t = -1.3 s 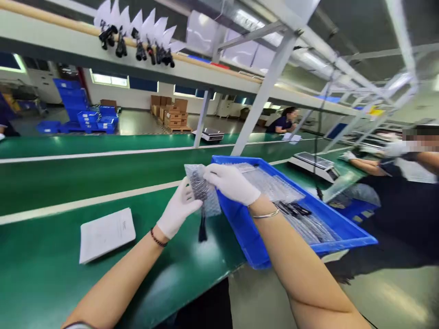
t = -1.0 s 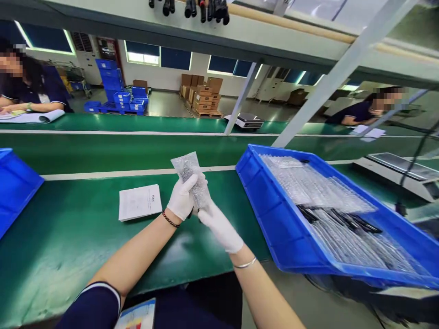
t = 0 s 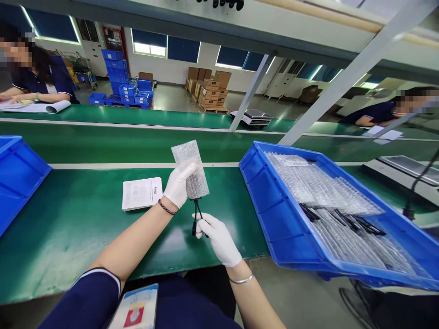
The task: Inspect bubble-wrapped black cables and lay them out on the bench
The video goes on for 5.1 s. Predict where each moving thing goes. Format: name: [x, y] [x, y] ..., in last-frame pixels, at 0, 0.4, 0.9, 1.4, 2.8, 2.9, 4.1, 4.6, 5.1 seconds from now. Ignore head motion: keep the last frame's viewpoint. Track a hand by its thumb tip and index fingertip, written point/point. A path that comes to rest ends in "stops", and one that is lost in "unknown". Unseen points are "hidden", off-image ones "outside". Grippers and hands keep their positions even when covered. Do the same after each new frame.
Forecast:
bubble-wrapped black cable: [192, 175] [196, 196] [190, 210] [189, 213] [193, 205] [194, 206] [191, 199] [188, 195] [211, 192]
bubble-wrapped black cable: hidden hidden hidden hidden [303, 138] [295, 138] [199, 195] [194, 191] [216, 188]
left hand: [198, 164]/[195, 163] [207, 192]/[200, 185] [197, 206]/[194, 198] [196, 209]/[193, 199] [193, 200]/[197, 201] [194, 199]/[197, 198] [185, 192]/[197, 185] [184, 192]/[197, 186] [196, 199]/[186, 188]
right hand: [198, 220]/[191, 217] [196, 217]/[196, 227] [195, 214]/[199, 204] [195, 213]/[194, 203] [315, 143]/[311, 143] [303, 136]/[298, 134] [200, 193]/[200, 181] [197, 198]/[194, 188] [216, 184]/[210, 171]

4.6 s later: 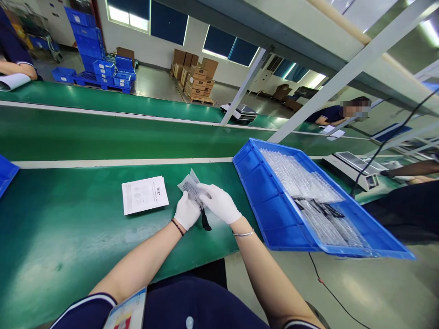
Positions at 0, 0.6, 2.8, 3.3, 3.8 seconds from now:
bubble-wrapped black cable: [191, 193] [217, 190] [197, 216] stops
bubble-wrapped black cable: [196, 188] [221, 186] [198, 213] stops
left hand: [186, 190]/[198, 183] [201, 197]/[187, 185] [178, 202]/[180, 203] unknown
right hand: [201, 196]/[197, 185] [221, 182]/[213, 169] [279, 186]/[283, 183] [280, 185]/[284, 188] [308, 178]/[304, 181]

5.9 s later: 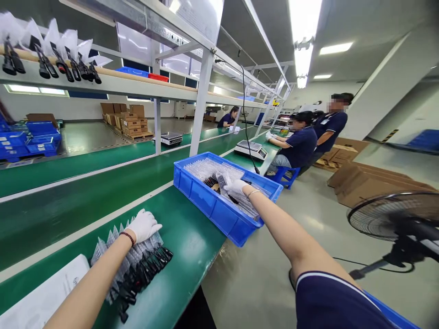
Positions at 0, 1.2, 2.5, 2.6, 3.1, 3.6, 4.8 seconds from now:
bunch of bubble-wrapped cables: [225, 186] [224, 180] [177, 194] [175, 208] [176, 212] [167, 216] [173, 213]
left hand: [160, 224]/[154, 228] [157, 229]/[153, 230] [159, 228]/[152, 228] [159, 228]/[151, 228] [157, 227]/[151, 228] [152, 219]/[150, 220] [95, 215]/[101, 206]
right hand: [223, 183]/[227, 179] [226, 183]/[229, 174] [182, 196]/[185, 192] [176, 209]/[179, 205] [184, 201]/[192, 196] [164, 221]/[167, 218] [130, 283]/[125, 281]

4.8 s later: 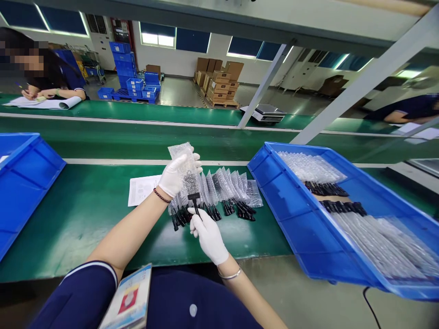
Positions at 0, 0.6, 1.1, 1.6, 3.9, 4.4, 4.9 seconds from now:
bubble-wrapped black cable: [187, 174] [195, 193] [208, 194] hidden hidden hidden hidden
left hand: [189, 154]/[193, 148] [197, 177]/[201, 176] [211, 184]/[212, 182] [222, 247]/[225, 238] outside outside outside
right hand: [193, 214]/[187, 210] [197, 211]/[208, 196] [212, 206]/[208, 195] [222, 190]/[222, 184] outside outside outside

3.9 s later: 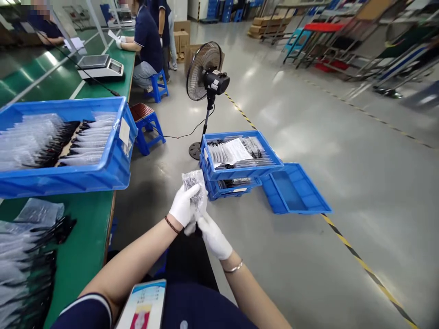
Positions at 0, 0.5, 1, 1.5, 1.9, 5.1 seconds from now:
bubble-wrapped black cable: [195, 196] [175, 188] [165, 195] [165, 195] [177, 190] hidden
left hand: [202, 184]/[198, 180] [172, 171]/[169, 165] [146, 162]/[161, 163] [155, 156]/[171, 156] [166, 154]/[185, 157] unknown
right hand: [200, 208]/[192, 202] [190, 232]/[183, 234] [185, 238]/[181, 240] [183, 237]/[178, 234] [187, 235]/[184, 241] outside

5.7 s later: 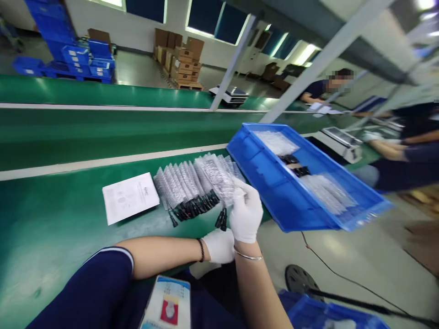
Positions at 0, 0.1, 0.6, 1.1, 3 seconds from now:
bubble-wrapped black cable: [222, 187] [247, 198] [260, 216] [245, 198] [265, 217]
right hand: [236, 189]/[231, 183] [266, 205]/[260, 197] [253, 246]/[239, 244] [245, 251]/[234, 243] [262, 239]/[256, 220]

